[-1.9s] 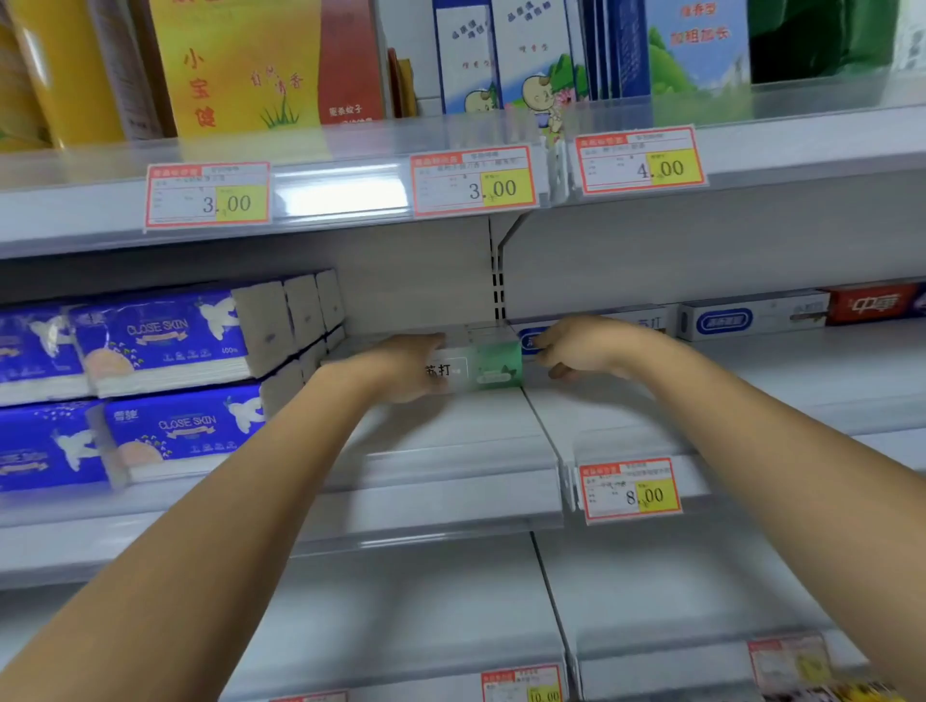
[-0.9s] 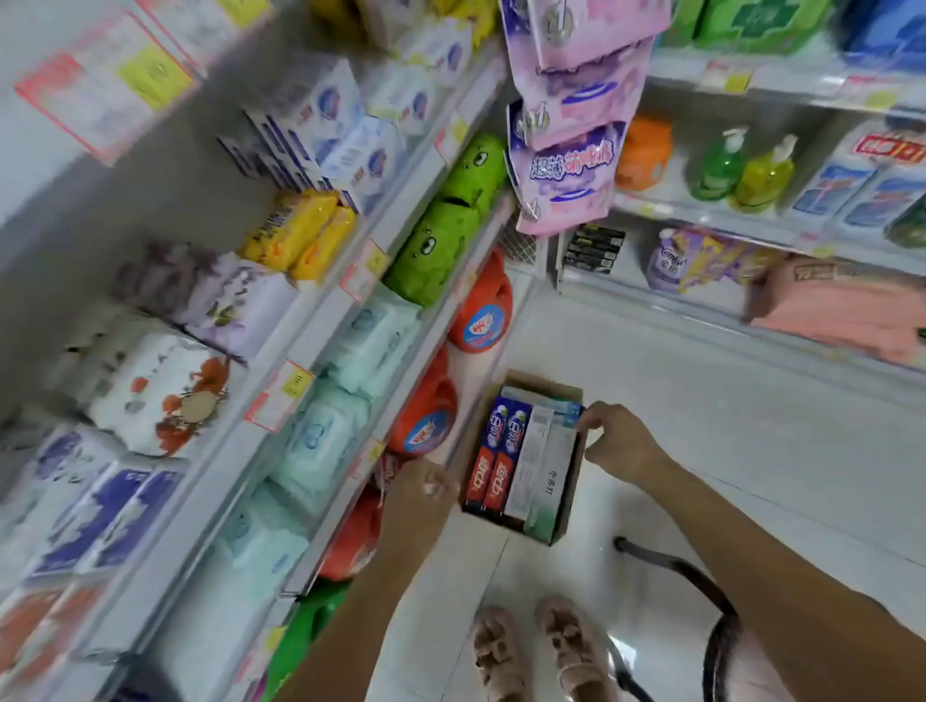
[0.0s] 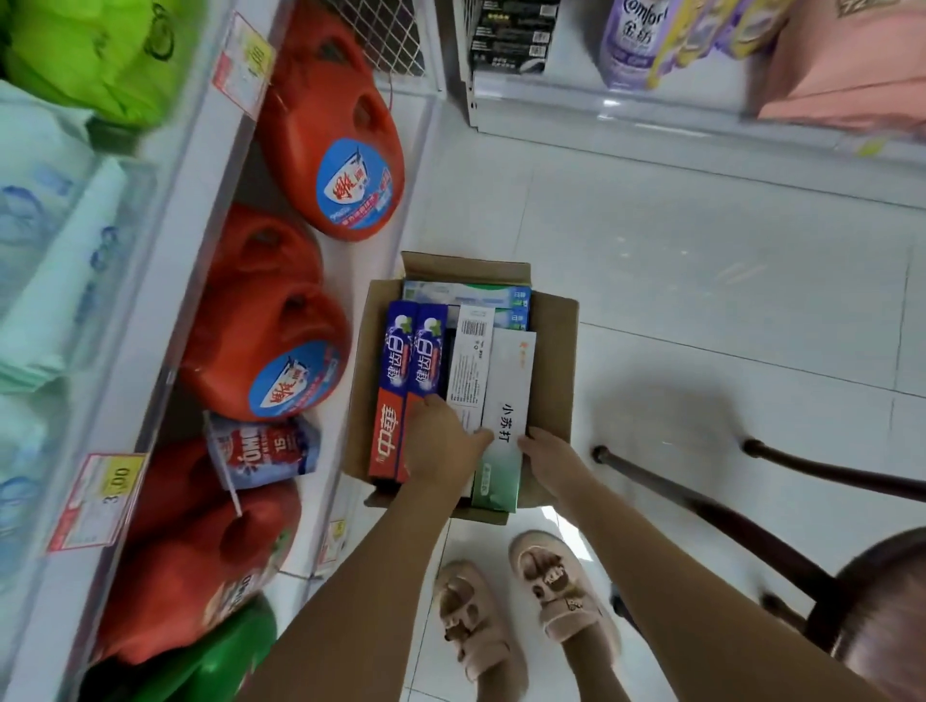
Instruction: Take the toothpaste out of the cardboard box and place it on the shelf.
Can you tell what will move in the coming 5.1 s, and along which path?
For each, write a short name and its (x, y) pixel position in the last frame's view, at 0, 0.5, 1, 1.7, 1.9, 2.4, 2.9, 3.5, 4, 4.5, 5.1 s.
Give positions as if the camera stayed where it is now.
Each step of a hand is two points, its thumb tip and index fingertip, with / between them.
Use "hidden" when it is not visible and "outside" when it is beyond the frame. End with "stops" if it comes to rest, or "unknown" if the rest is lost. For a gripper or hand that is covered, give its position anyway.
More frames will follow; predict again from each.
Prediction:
white and green baking soda toothpaste boxes: (489, 405) (404, 405) (378, 420) (179, 648) hidden hidden hidden hidden hidden hidden hidden
left hand: (489, 424)/(445, 400) (382, 435)/(383, 429) (357, 458)/(346, 445) (264, 661)/(196, 533) unknown
right hand: (517, 447)/(504, 438) (453, 443)/(506, 430) (468, 432)/(508, 436) unknown

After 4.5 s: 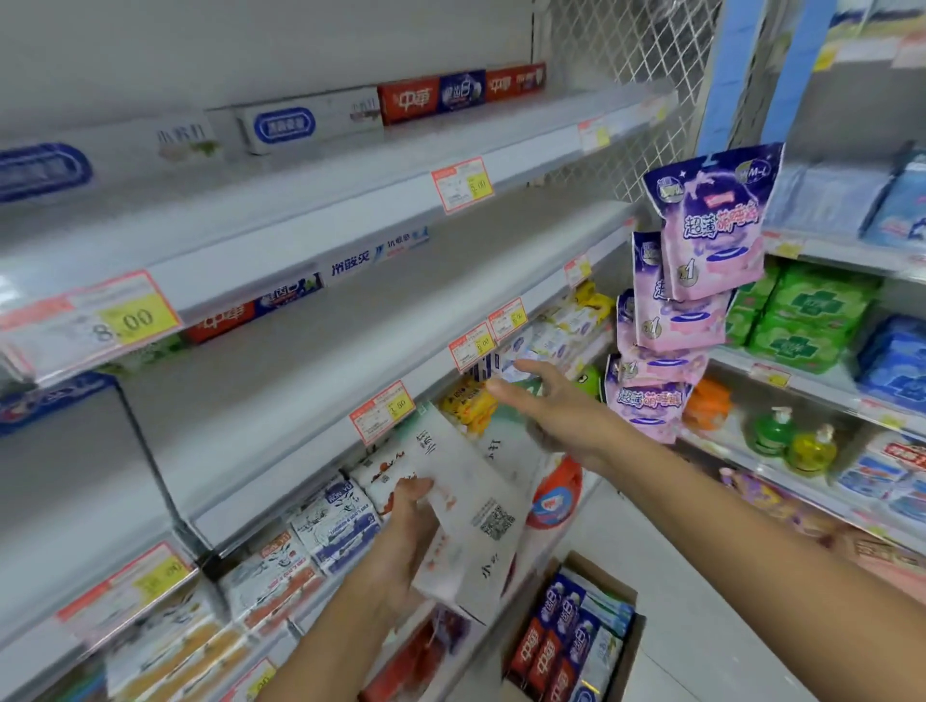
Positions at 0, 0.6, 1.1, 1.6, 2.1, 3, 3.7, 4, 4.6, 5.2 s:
white and green baking soda toothpaste boxes: (470, 499) (600, 481) (465, 305) outside outside outside outside outside outside outside
left hand: (480, 451)/(470, 464) (638, 507)/(584, 426) (495, 329)/(347, 143) outside outside unknown
right hand: (484, 380)/(509, 357) (610, 467)/(564, 454) (483, 332)/(378, 295) outside outside outside outside outside outside/(4, 155) outside

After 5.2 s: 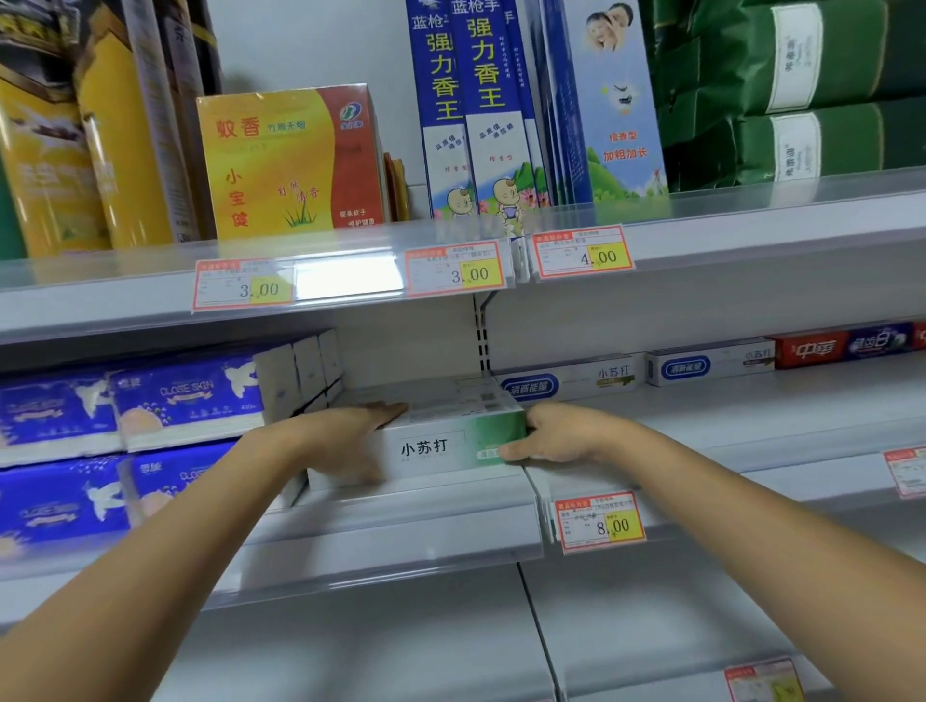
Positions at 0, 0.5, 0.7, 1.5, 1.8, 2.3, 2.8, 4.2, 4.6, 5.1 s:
white and green baking soda toothpaste boxes: (425, 439) (420, 439) (420, 441) (458, 477) hidden hidden hidden hidden hidden hidden
left hand: (375, 468)/(407, 398) (355, 468)/(401, 399) (369, 469)/(399, 399) outside outside outside outside outside outside outside
right hand: (493, 451)/(507, 437) (482, 454)/(482, 445) (479, 460)/(483, 449) (786, 628)/outside outside outside outside outside outside outside

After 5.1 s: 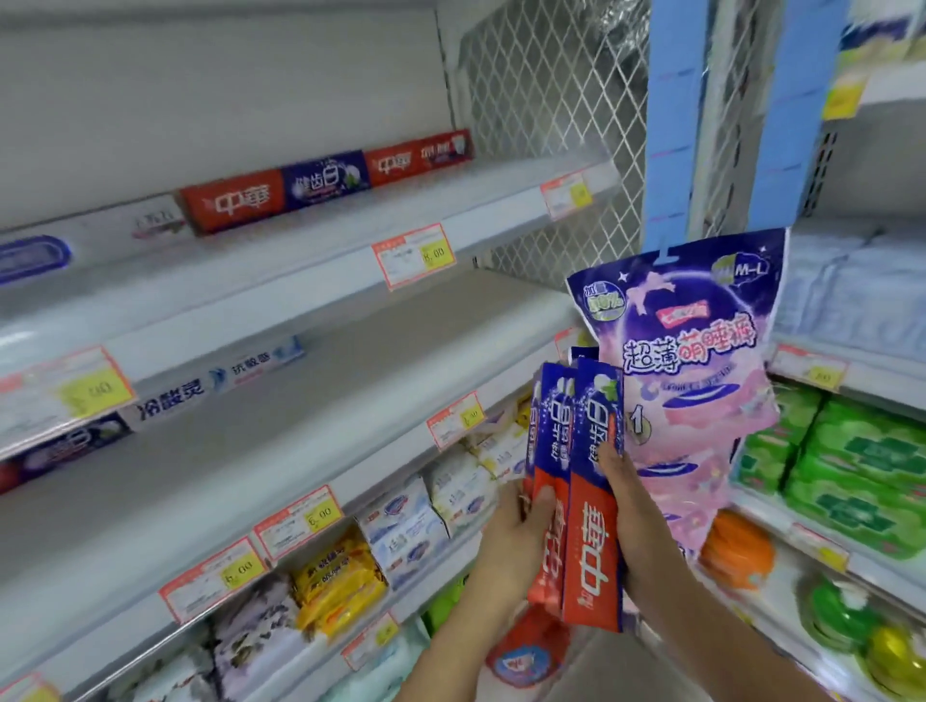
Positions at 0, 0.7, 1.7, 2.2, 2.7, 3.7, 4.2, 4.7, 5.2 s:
red and blue Zhonghua toothpaste boxes: (576, 492) (518, 192) (345, 196) (305, 197) (306, 188) hidden hidden hidden hidden
left hand: (554, 479)/(550, 484) (530, 241)/(493, 95) unknown
right hand: (590, 444)/(573, 443) (551, 122)/(506, 139) (458, 162)/(461, 209) (454, 165)/(456, 210) (456, 168)/(458, 211) outside outside outside outside

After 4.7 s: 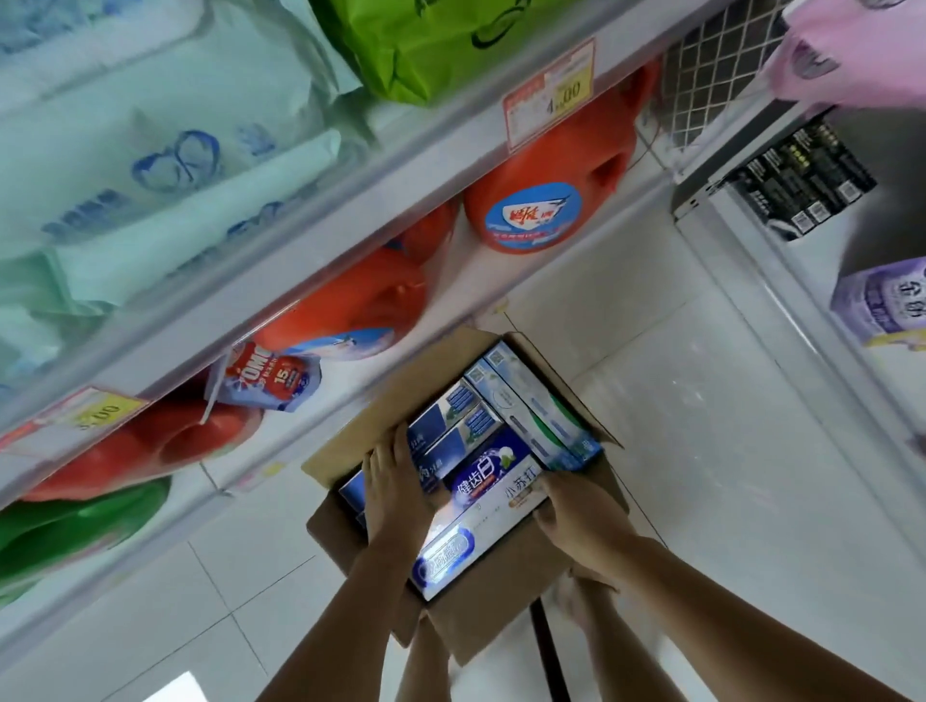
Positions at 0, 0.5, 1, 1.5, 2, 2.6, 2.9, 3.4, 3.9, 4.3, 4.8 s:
dark blue Yunnan Baiyao toothpaste boxes: (425, 452) (425, 458) (455, 517) hidden hidden hidden hidden hidden hidden hidden hidden
left hand: (447, 488)/(399, 430) (454, 493)/(397, 441) (493, 548)/(470, 523) unknown
right hand: (532, 499)/(529, 482) (539, 495)/(539, 484) (568, 505)/(524, 503) unknown

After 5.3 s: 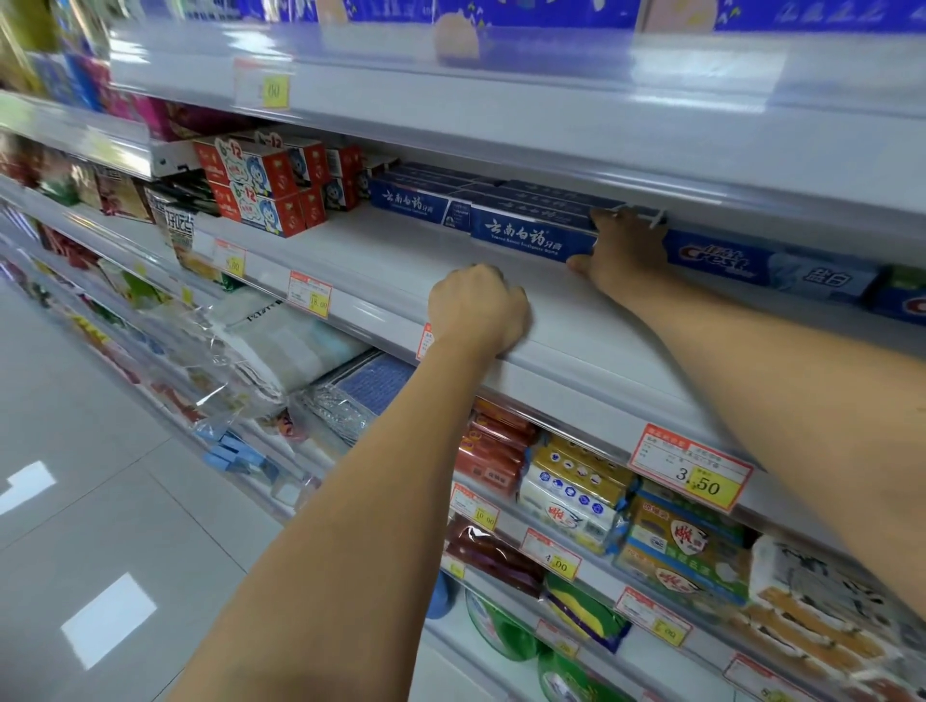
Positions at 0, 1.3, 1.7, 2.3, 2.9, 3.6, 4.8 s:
left hand: (503, 276)/(498, 291) outside outside outside outside outside unknown
right hand: (569, 259)/(597, 210) outside outside outside outside outside unknown

